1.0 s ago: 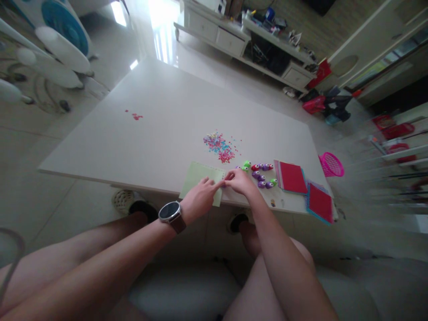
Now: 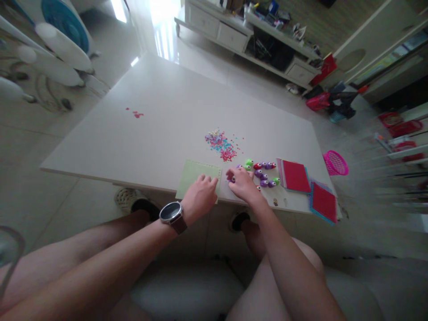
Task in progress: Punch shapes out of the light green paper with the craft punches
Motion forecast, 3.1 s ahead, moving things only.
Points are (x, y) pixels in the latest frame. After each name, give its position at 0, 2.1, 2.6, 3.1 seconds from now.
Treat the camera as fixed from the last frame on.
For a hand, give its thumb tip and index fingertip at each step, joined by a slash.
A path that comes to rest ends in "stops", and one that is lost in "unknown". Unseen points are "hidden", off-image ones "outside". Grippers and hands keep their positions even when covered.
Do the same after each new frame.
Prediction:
left hand: (210, 191)/(215, 188) (241, 219)/(243, 212) (229, 197)/(235, 188) (228, 192)/(233, 197)

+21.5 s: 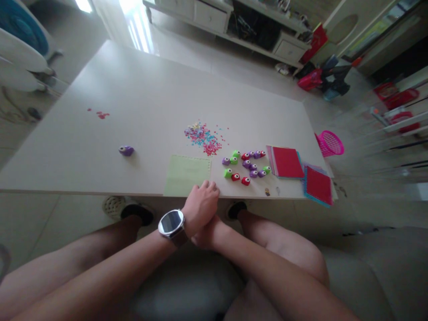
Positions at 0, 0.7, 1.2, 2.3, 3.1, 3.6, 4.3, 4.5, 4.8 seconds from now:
red craft punch: (235, 177) (236, 175) (221, 181) stops
left hand: (214, 198)/(217, 194) (204, 195)/(212, 191) (202, 195)/(208, 194) (204, 192)/(208, 196) (205, 193)/(211, 187) (201, 193)/(210, 188) (201, 192)/(214, 180) (201, 192)/(218, 179) (202, 194)/(219, 180)

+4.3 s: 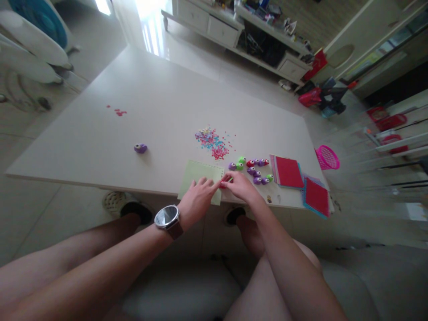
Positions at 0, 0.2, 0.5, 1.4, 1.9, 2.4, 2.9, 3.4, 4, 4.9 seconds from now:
red craft punch: (223, 185) (224, 184) (224, 184) (231, 181) (237, 183) (237, 184) (237, 185) (237, 186) hidden hidden
left hand: (208, 194)/(220, 184) (208, 194)/(224, 183) (208, 196)/(226, 184) (208, 194)/(215, 189) (208, 193)/(212, 188) (206, 198)/(211, 191) (207, 200)/(211, 191) (209, 202)/(215, 190) stops
right hand: (221, 184)/(221, 184) (224, 183)/(222, 183) (224, 184)/(224, 182) (232, 183)/(229, 179) (239, 184)/(232, 181) (230, 184)/(223, 178) (233, 174)/(229, 168) (246, 177)/(243, 172) (232, 177)/(231, 169) (229, 178)/(223, 171)

